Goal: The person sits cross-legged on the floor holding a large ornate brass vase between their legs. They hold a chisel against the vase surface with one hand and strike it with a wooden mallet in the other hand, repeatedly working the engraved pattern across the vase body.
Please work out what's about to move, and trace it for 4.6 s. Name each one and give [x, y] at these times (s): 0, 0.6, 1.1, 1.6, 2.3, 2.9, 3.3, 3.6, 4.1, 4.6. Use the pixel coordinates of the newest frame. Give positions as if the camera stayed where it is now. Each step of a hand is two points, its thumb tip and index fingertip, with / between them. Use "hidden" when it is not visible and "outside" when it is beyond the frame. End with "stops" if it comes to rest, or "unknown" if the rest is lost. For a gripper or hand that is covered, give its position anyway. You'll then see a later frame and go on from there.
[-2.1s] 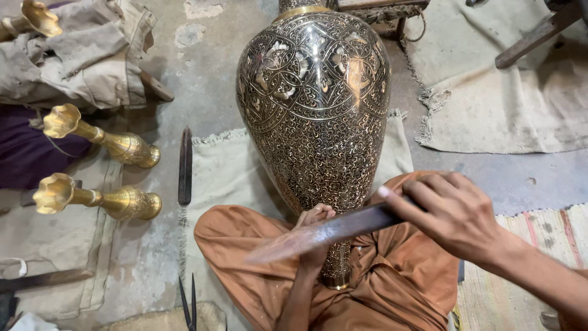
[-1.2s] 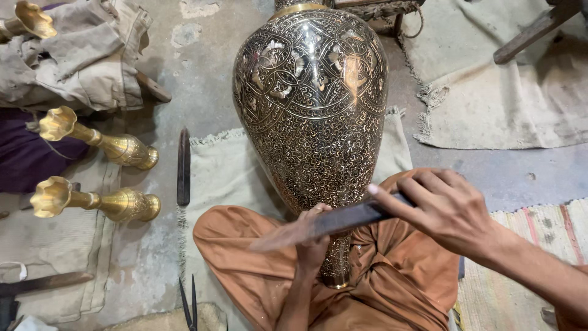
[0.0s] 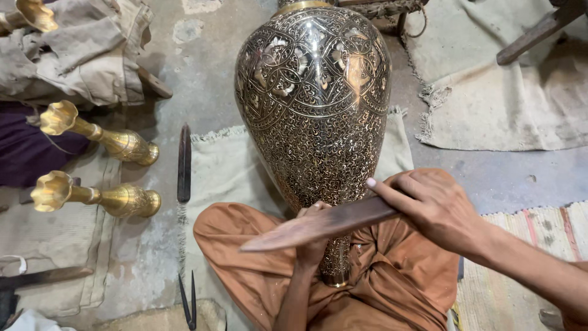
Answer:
tapered wooden mallet stick: [345, 218] [368, 211] [373, 195] [358, 211] [359, 206] [345, 209] [355, 208] [332, 214] [336, 220] [342, 209]
left hand: [333, 212]/[336, 206] [327, 214]/[329, 202] [321, 214]/[315, 210] [328, 215]/[318, 208] [323, 215]/[318, 206] [325, 213]/[316, 201] [324, 216]/[320, 205] [325, 217]/[311, 212] [322, 214]/[326, 211] [325, 214]/[321, 208]
right hand: [397, 206]/[373, 179] [410, 192]/[375, 183] [431, 184]/[395, 163] [404, 186]/[370, 174] [393, 183]/[359, 173] [397, 188]/[348, 182] [393, 188]/[353, 182] [393, 202]/[356, 180] [393, 194]/[358, 181] [397, 194]/[351, 187]

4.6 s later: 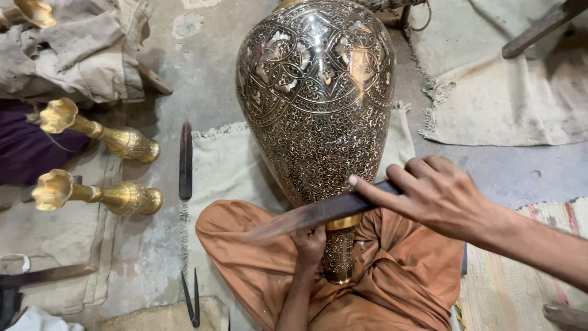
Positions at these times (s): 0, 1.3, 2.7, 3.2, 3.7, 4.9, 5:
tapered wooden mallet stick: [345, 206] [360, 200] [369, 213] [378, 186] [360, 201] [328, 202] [341, 200]
right hand: [400, 190]/[355, 183] [403, 177]/[358, 174] [426, 193]/[384, 180] [444, 172]/[410, 153] [414, 177]/[373, 165] [387, 183]/[343, 169] [387, 184]/[339, 176]

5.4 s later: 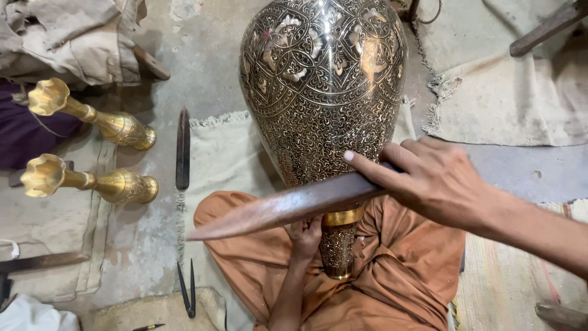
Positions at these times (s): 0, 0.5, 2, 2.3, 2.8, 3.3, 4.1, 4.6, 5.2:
tapered wooden mallet stick: [317, 198] [347, 195] [355, 201] [353, 209] [463, 130] [438, 167] [358, 173] [363, 179] [408, 179]
small metal chisel: hidden hidden hidden hidden [283, 189] [316, 186] hidden hidden [339, 180]
left hand: [322, 204]/[315, 195] [322, 203]/[317, 196] [322, 209]/[320, 197] [327, 212]/[328, 205] [295, 190]/[286, 181] [332, 184]/[328, 173] [319, 192]/[324, 188] [321, 192]/[325, 184] [329, 186]/[343, 174]
right hand: [385, 176]/[352, 155] [387, 170]/[341, 171] [395, 179]/[355, 172] [417, 195]/[380, 175] [448, 202]/[452, 181] [447, 200]/[460, 168] [413, 193]/[407, 151] [433, 186]/[417, 156] [428, 207]/[444, 176]

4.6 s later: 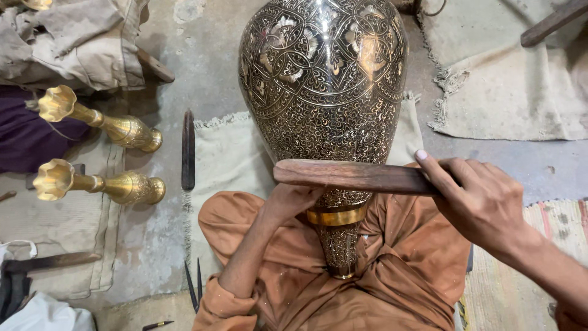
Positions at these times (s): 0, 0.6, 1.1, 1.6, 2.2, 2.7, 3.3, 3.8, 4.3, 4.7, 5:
tapered wooden mallet stick: [367, 177] [414, 177] [422, 179] [510, 170] [522, 187] [479, 181] [523, 189] [471, 142] [403, 169] [405, 155] [411, 164]
small metal chisel: hidden [343, 178] [345, 179] [345, 179] [347, 180] [347, 181] [348, 183] [326, 171] [333, 171] [331, 171] [308, 162]
left hand: [326, 190]/[330, 182] [333, 184]/[347, 173] [338, 186]/[353, 169] [336, 187]/[350, 173] [337, 187]/[350, 172] [332, 186]/[355, 175] [330, 187]/[352, 177] [337, 178]/[337, 166] [335, 177]/[341, 166] [328, 177]/[338, 163] [323, 167]/[321, 157]
right hand: [439, 183]/[421, 153] [435, 204]/[451, 173] [447, 200]/[473, 173] [432, 188]/[461, 171] [442, 183]/[500, 155] [428, 189]/[457, 178] [434, 193]/[483, 168] [444, 213]/[469, 179] [441, 195]/[448, 161] [430, 186]/[446, 146] [447, 189]/[456, 154]

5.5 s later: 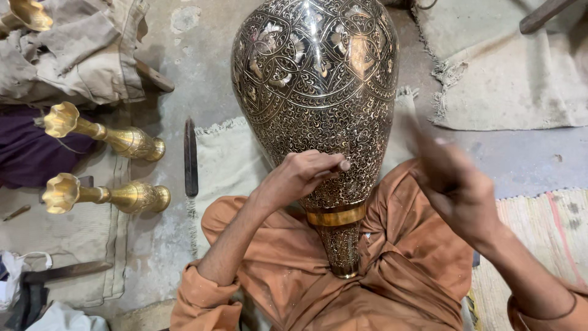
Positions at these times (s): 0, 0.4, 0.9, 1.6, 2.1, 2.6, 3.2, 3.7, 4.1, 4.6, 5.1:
tapered wooden mallet stick: [432, 154] [408, 149] [390, 165] [374, 178] [470, 140] [383, 165] [377, 164] [383, 153] [363, 168] [447, 103] [361, 161]
small metal chisel: [337, 168] [314, 170] [325, 180] [327, 185] [329, 188] [332, 185] [338, 185] [323, 183] [320, 191] stops
left hand: [332, 175]/[344, 158] [327, 174]/[328, 161] [337, 182]/[334, 165] [338, 184]/[340, 179] [336, 185]/[333, 177] [334, 185]/[336, 179] [326, 191]/[337, 178] [338, 179]/[334, 176] [332, 181]/[333, 174] [337, 185]/[332, 175] [332, 185]/[334, 177]
right hand: [425, 179]/[444, 138] [445, 177]/[452, 138] [452, 181]/[441, 151] [439, 173]/[416, 152] [441, 166]/[460, 151] [425, 179]/[430, 144] [425, 186]/[425, 149] [448, 156]/[419, 128] [436, 153]/[399, 137] [416, 163]/[420, 149] [421, 166]/[421, 125]

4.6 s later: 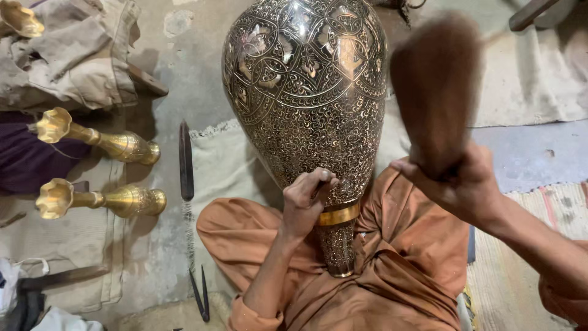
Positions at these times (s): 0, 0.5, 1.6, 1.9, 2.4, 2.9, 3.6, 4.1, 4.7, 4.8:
tapered wooden mallet stick: [438, 101] [355, 161] [365, 160] [351, 166] [393, 126] [450, 163] [412, 164] [503, 149] [382, 176] [400, 172]
small metal chisel: [321, 185] [318, 189] [325, 182] [327, 181] [330, 179] [314, 182] [337, 177] [340, 176] [326, 169] [323, 168]
left hand: [332, 185]/[327, 175] [327, 186]/[329, 177] [328, 187]/[329, 174] [331, 184]/[335, 177] [330, 184]/[333, 174] [330, 183]/[326, 172] [331, 183]/[342, 167] [334, 184]/[346, 168] [336, 181]/[346, 168] [330, 172]/[338, 161]
right hand: [410, 161]/[412, 147] [415, 164]/[413, 124] [408, 173]/[403, 144] [413, 168]/[393, 138] [399, 174]/[410, 148] [440, 189]/[479, 159] [449, 175]/[462, 155] [424, 180]/[460, 145] [426, 191]/[419, 167] [427, 193]/[438, 162]

